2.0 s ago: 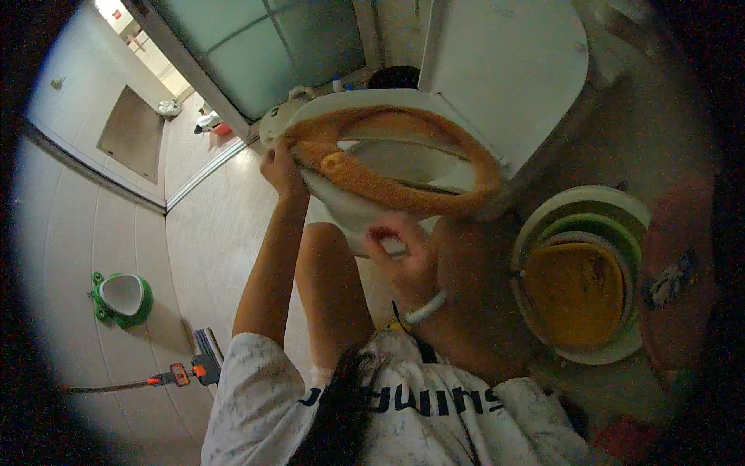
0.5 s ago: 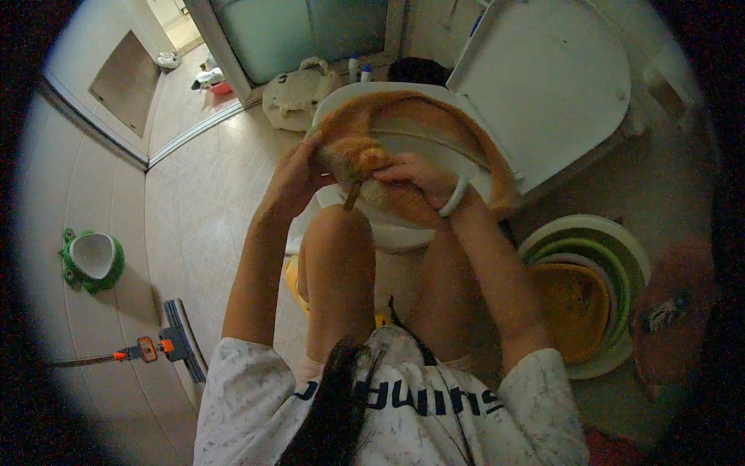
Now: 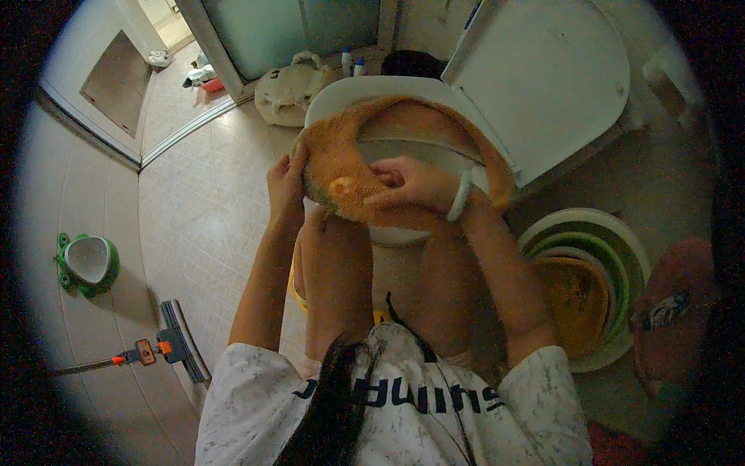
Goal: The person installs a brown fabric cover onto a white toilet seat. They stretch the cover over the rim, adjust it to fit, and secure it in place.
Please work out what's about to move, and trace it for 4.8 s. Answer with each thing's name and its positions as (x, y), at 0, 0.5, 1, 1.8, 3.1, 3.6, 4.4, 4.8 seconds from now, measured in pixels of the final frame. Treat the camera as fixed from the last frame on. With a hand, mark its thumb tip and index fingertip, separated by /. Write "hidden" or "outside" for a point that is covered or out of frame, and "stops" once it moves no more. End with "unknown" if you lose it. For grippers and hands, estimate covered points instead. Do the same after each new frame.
brown fabric toilet seat cover: (402, 161) (409, 160) (406, 149) (397, 159) (395, 154) (394, 165) (384, 159) (382, 153)
left hand: (301, 148)/(309, 151) (304, 133)/(317, 133) (304, 122)/(316, 127) (321, 127)/(326, 118) (295, 109)/(315, 108) (302, 117)/(309, 119) (313, 143)/(312, 145) (298, 134)/(304, 141)
right hand: (372, 203)/(355, 186) (454, 223)/(449, 196) (443, 208)/(441, 190) (441, 217)/(428, 184) (451, 108)/(438, 103) (443, 109)/(436, 105) (439, 101)/(438, 102) (436, 95)/(432, 98)

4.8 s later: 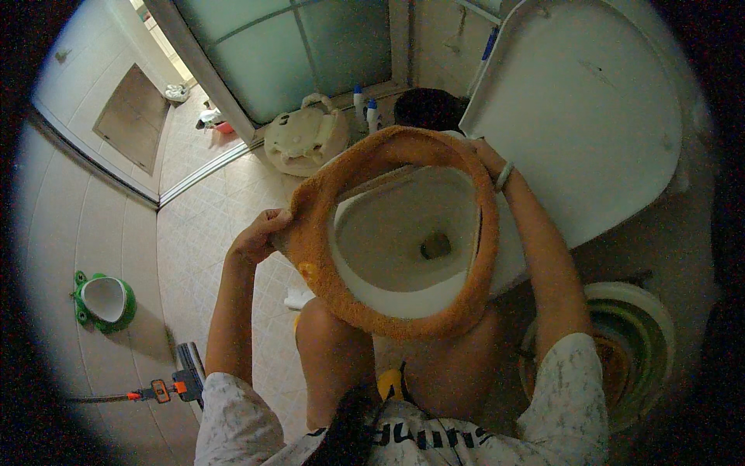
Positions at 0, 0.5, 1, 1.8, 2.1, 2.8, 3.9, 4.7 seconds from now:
left hand: (289, 217)/(299, 220) (294, 189)/(309, 187) (300, 188)/(307, 186) (300, 186)/(302, 172) (305, 186)/(309, 179) (321, 217)/(329, 211) (402, 156)/(411, 144) (463, 149)/(462, 135)
right hand: (457, 150)/(453, 152) (461, 159)/(463, 158) (459, 159)/(460, 157) (454, 146)/(453, 139) (460, 138)/(453, 132) (483, 148)/(486, 146) (476, 139)/(480, 135) (502, 183)/(504, 187)

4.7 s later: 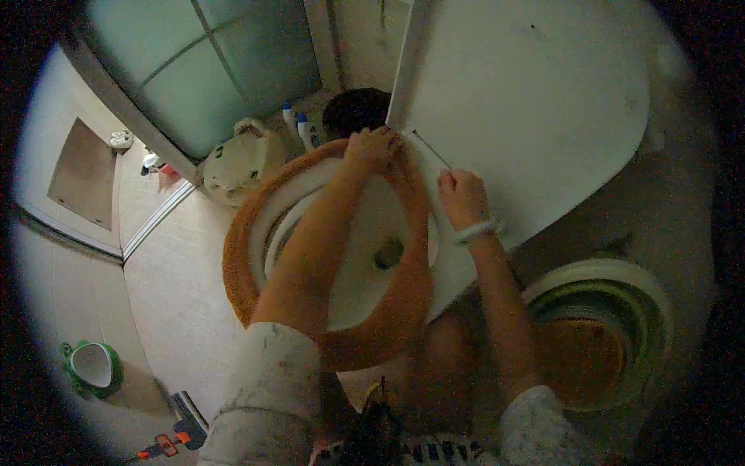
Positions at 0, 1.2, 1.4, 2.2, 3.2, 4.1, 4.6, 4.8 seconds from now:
brown fabric toilet seat cover: (331, 250) (349, 249) (366, 248) (373, 251) (368, 251) (351, 260) (361, 254) (356, 254)
white toilet seat: (342, 245) (342, 245) (342, 245) (342, 245) (342, 245) (361, 232) (370, 240) (366, 238)
left hand: (395, 149)/(393, 135) (402, 138)/(398, 132) (404, 141)/(402, 131) (409, 138)/(404, 128) (367, 152)/(369, 136) (224, 246)/(242, 236) (237, 225)/(248, 215) (227, 217)/(236, 208)
right hand: (441, 179)/(444, 182) (465, 251)/(458, 244) (503, 242)/(490, 239) (511, 262)/(515, 263) (491, 280)/(501, 263) (256, 254)/(266, 249) (269, 187)/(278, 191) (281, 197)/(286, 208)

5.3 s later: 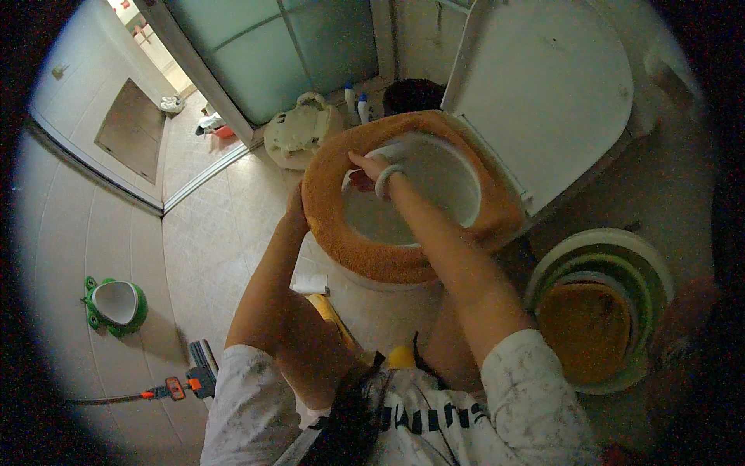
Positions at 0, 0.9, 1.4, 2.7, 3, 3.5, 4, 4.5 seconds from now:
brown fabric toilet seat cover: (410, 196) (390, 198) (386, 200) (406, 192) (402, 193) (394, 190) (402, 194) (399, 194)
white toilet seat: (410, 196) (392, 196) (389, 196) (400, 193) stops
left hand: (301, 175)/(319, 170) (293, 210)/(309, 197) (297, 210)/(311, 206) (385, 439)/(400, 424) (334, 452)/(344, 435) (352, 238)/(351, 228) (393, 245)/(385, 239) (427, 229)/(424, 232)
right hand: (346, 156)/(350, 167) (347, 230)/(363, 227) (366, 222)/(369, 222) (440, 245)/(439, 222) (429, 246)/(430, 222) (426, 247)/(422, 220) (437, 248)/(431, 228) (442, 251)/(439, 238)

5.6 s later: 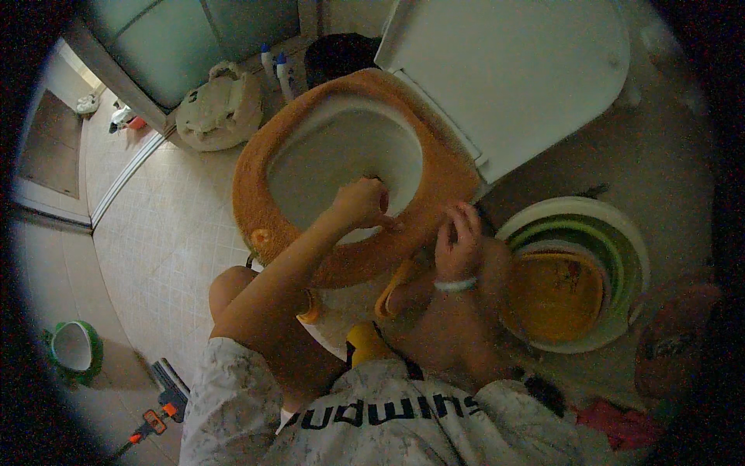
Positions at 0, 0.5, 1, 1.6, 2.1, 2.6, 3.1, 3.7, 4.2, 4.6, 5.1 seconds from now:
left hand: (393, 228)/(377, 214) (327, 119)/(335, 104) (354, 104)/(363, 96) (329, 93)/(331, 88) (322, 98)/(311, 96) (322, 104)/(318, 98) (321, 102)/(330, 91) (329, 103)/(334, 92) (360, 109)/(369, 91) (387, 125)/(402, 119) (366, 109)/(381, 104)
right hand: (446, 221)/(446, 207) (413, 142)/(418, 120) (408, 129)/(406, 117) (400, 110)/(426, 89) (375, 102)/(368, 90) (358, 101)/(356, 91) (397, 111)/(401, 110) (396, 122)/(401, 114) (416, 144)/(422, 137) (415, 140)/(422, 131) (414, 131)/(421, 131)

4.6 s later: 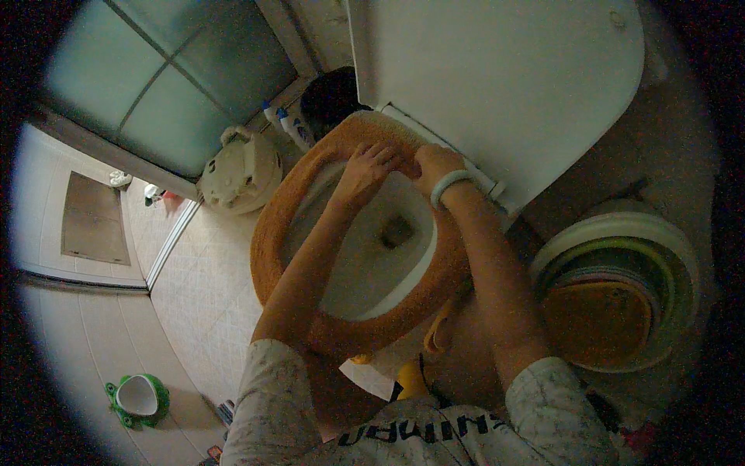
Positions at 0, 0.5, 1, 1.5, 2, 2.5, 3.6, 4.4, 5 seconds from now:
brown fabric toilet seat cover: (372, 235) (372, 236) (371, 236) (366, 233) (359, 240) (357, 237) (324, 283) (337, 273) (324, 265)
white toilet seat: (372, 235) (372, 235) (372, 235) (372, 235) (372, 235) (372, 235) (372, 235) (370, 222) (376, 174)
left hand: (384, 170)/(398, 159) (359, 158)/(372, 148) (366, 158)/(381, 147) (365, 169)/(380, 153) (296, 229)/(276, 190) (285, 222)/(282, 198) (244, 246)/(232, 236) (249, 256)/(249, 262) (239, 261)/(280, 241)
right hand: (417, 177)/(423, 165) (413, 169)/(421, 166) (409, 165)/(418, 154) (411, 180)/(421, 170) (393, 167)/(376, 146) (405, 178)/(378, 162) (312, 310)/(301, 291) (353, 338)/(323, 299) (356, 340)/(339, 271)

